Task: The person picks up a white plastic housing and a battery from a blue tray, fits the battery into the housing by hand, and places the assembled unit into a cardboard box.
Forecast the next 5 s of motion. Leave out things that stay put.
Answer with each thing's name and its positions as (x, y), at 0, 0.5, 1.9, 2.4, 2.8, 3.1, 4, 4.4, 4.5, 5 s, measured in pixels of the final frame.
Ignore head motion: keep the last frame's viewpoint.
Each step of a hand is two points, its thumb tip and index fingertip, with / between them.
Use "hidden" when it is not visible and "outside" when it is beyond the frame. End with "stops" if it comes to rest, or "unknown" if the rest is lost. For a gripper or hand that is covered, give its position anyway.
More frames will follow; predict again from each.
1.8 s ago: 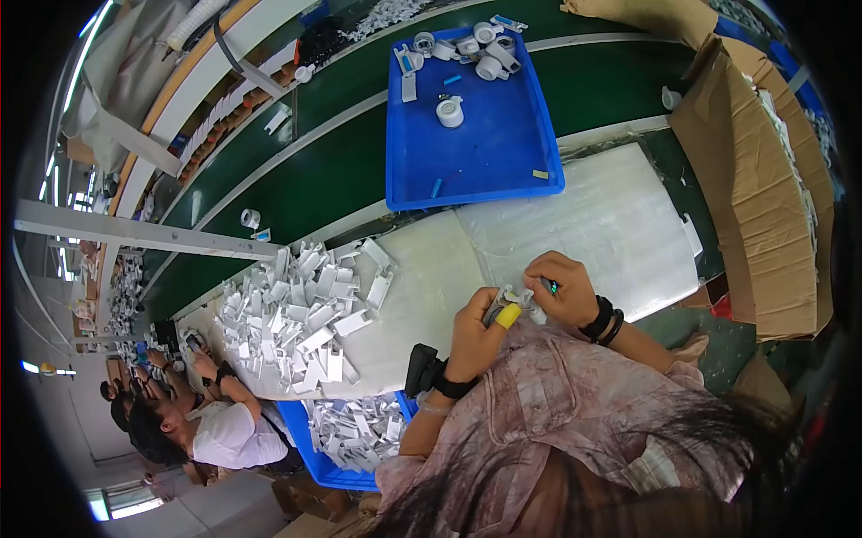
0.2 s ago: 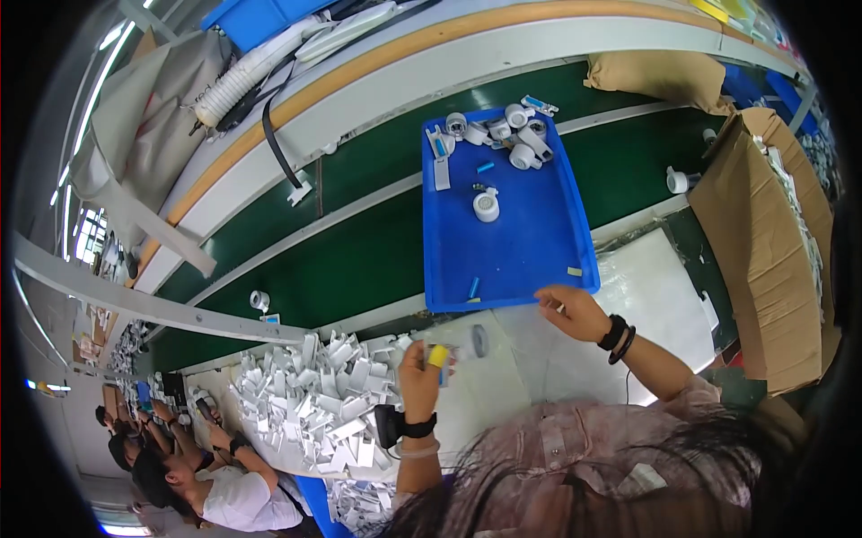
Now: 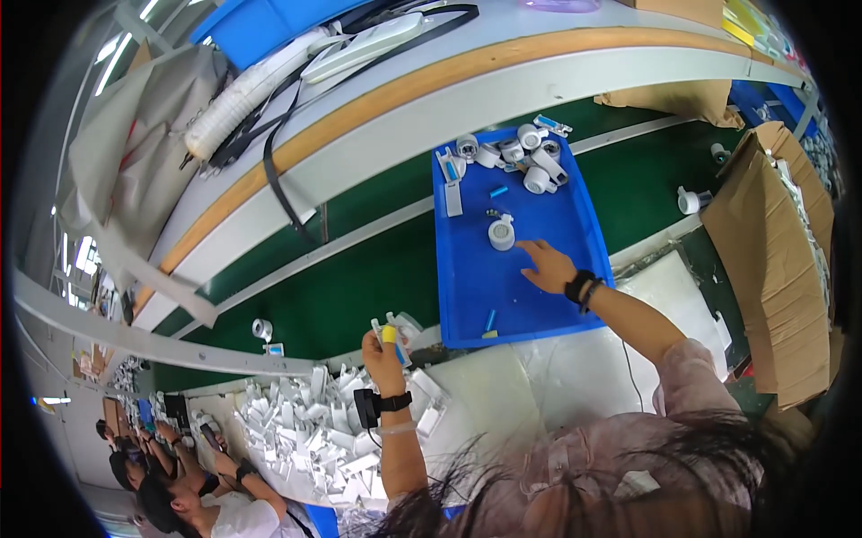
white mini fan assembly with blue battery: (399, 334) (396, 307) (336, 317) stops
white mini fan head with wired battery: (501, 234) (507, 235) (675, 324) stops
white mini fan assembly with blue battery: (692, 200) (692, 200) (667, 208) (657, 229) (648, 234) (654, 279) (583, 471) (577, 454) stops
left hand: (389, 333)/(387, 332) (402, 310)/(384, 303) (478, 395)/(472, 381) (494, 406)/(494, 390) (512, 412)/(514, 398) (531, 408)/(533, 397) (561, 441)/(567, 430) (565, 431)/(568, 416) (565, 429)/(566, 416) (563, 437)/(562, 416)
right hand: (521, 275)/(518, 248) (499, 248)/(502, 222) (652, 198)/(659, 207) (630, 218)/(633, 221) (624, 220)/(623, 224) (641, 249)/(633, 261) (601, 449)/(610, 440) (591, 424)/(595, 416) (596, 418)/(599, 410) (593, 428)/(595, 426)

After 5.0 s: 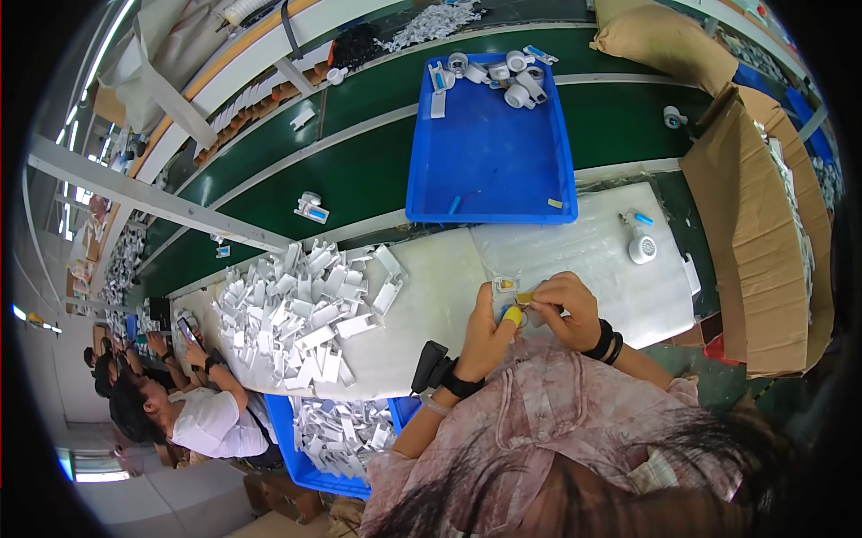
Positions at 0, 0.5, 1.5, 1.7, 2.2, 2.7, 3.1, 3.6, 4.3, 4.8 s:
white mini fan assembly with blue battery: (508, 299) (509, 301) (520, 304) stops
left hand: (508, 311)/(508, 288) (505, 316)/(510, 291) (515, 320)/(520, 302) stops

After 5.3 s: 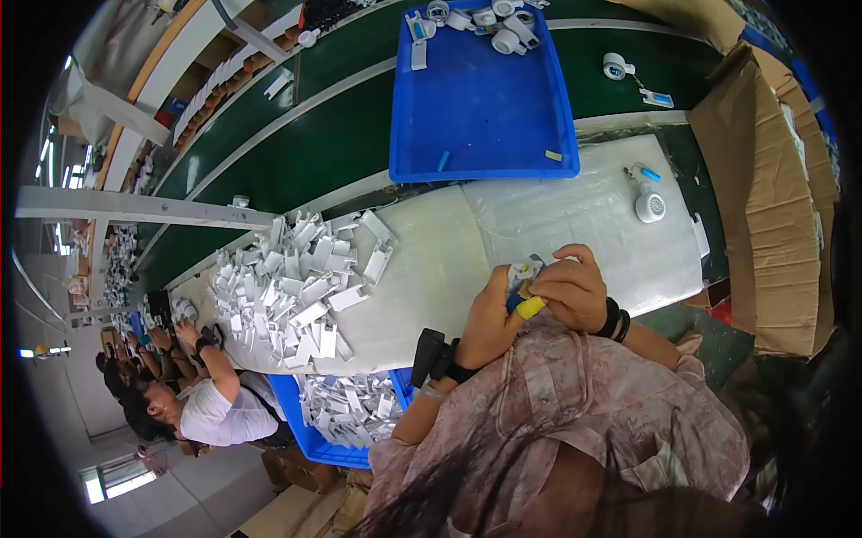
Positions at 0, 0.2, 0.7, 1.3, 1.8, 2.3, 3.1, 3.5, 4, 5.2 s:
white mini fan assembly with blue battery: (523, 277) (523, 277) (524, 277) (524, 279) (519, 270) (520, 283) (520, 294) (521, 290) (517, 290) (345, 164)
left hand: (535, 299)/(519, 269) (534, 299)/(520, 271) (532, 299)/(520, 270) (518, 296)/(515, 271) (515, 280)/(516, 270) (514, 286)/(512, 276) (513, 296)/(512, 283) (513, 294)/(514, 282) (511, 293)/(511, 283) (324, 167)/(320, 168)
right hand: (540, 292)/(537, 289) (540, 291)/(537, 289) (537, 291)/(535, 288) (533, 291)/(533, 287) (541, 257)/(536, 240) (533, 262)/(531, 255) (532, 271)/(533, 262) (531, 268)/(534, 260) (530, 269)/(531, 260) (583, 124)/(588, 100)

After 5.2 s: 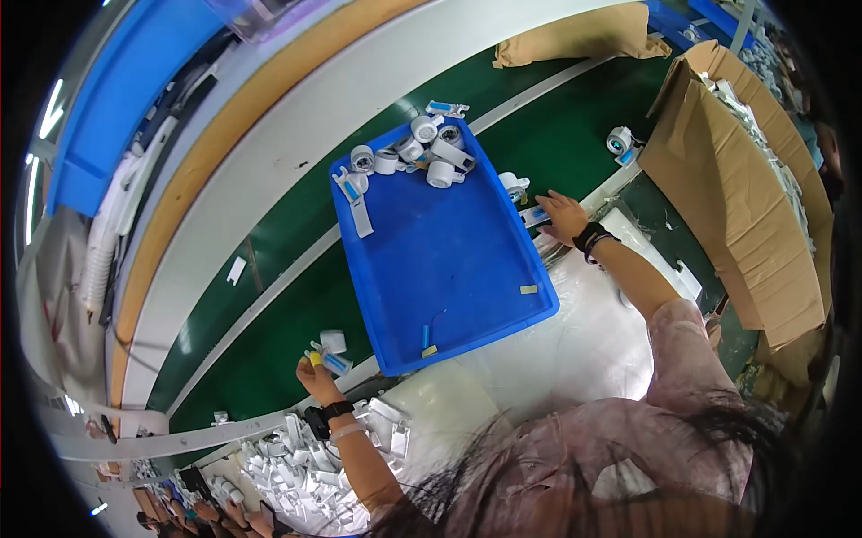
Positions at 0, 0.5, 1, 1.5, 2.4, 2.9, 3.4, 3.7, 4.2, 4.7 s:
white mini fan assembly with blue battery: (331, 352) (306, 356) stops
white mini fan assembly with blue battery: (519, 196) (538, 208) (594, 374) (569, 472) (539, 518) (545, 533) stops
left hand: (313, 359)/(309, 359) (388, 367)/(376, 356) (553, 348)/(552, 336) (540, 398)/(540, 385) (520, 434)/(522, 415) (532, 445)/(532, 422) (534, 448)/(535, 423) (537, 448)/(538, 424) (543, 444)/(536, 422) (538, 439)/(537, 427)
right hand: (542, 225)/(539, 198) (559, 238)/(570, 229) (565, 369)/(575, 346) (565, 414)/(552, 412) (552, 418)/(563, 414) (554, 434)/(554, 437) (554, 437)/(556, 440) stops

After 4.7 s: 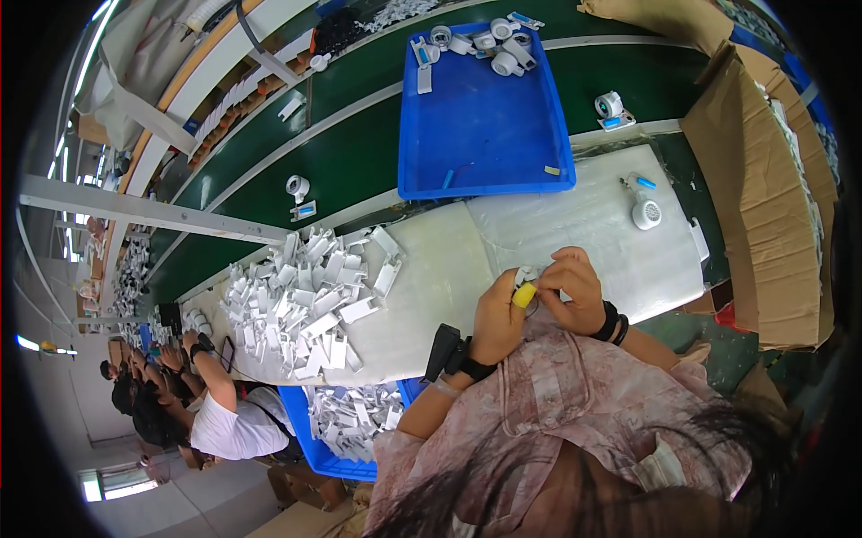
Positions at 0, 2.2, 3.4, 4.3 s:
white mini fan assembly with blue battery: (525, 278) (568, 272) (357, 171) (333, 181)
white mini fan assembly with blue battery: (612, 109) (612, 109) (567, 107) (547, 222)
left hand: (525, 286)/(527, 276) (522, 302)/(520, 288) (341, 184)/(338, 187) (549, 268)/(543, 231)
right hand: (538, 291)/(539, 287) (539, 275)/(542, 263) (576, 142)/(580, 128) (576, 231)/(562, 224)

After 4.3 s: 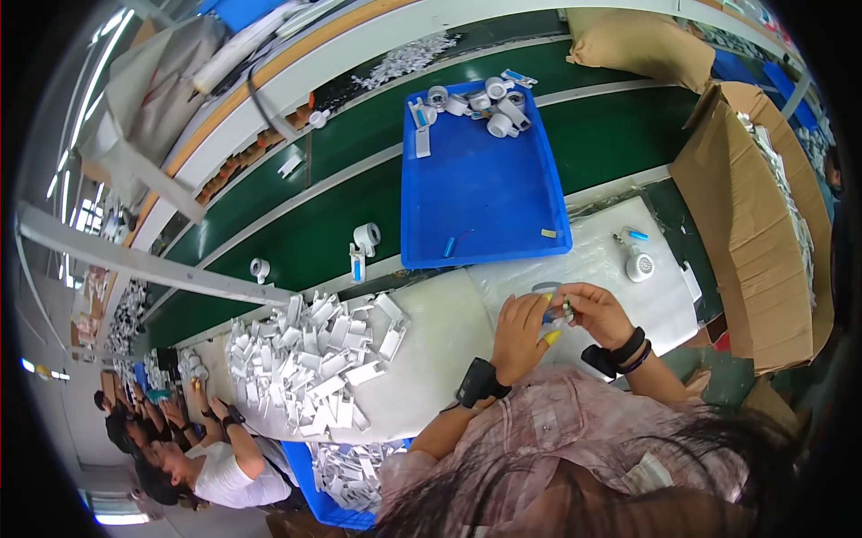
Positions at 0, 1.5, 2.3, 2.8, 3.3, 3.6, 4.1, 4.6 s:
white mini fan assembly with blue battery: (554, 308) (519, 361) (527, 358) stops
left hand: (550, 331)/(544, 297) (508, 334)/(523, 324) (519, 355)/(523, 324) (526, 361)/(534, 339) (528, 362)/(532, 337) (528, 360)/(525, 331) (524, 353)/(524, 335) (534, 357)/(525, 331)
right hand: (575, 295)/(562, 288) (546, 338)/(549, 330) (545, 348)/(545, 343) (544, 351)/(545, 346) stops

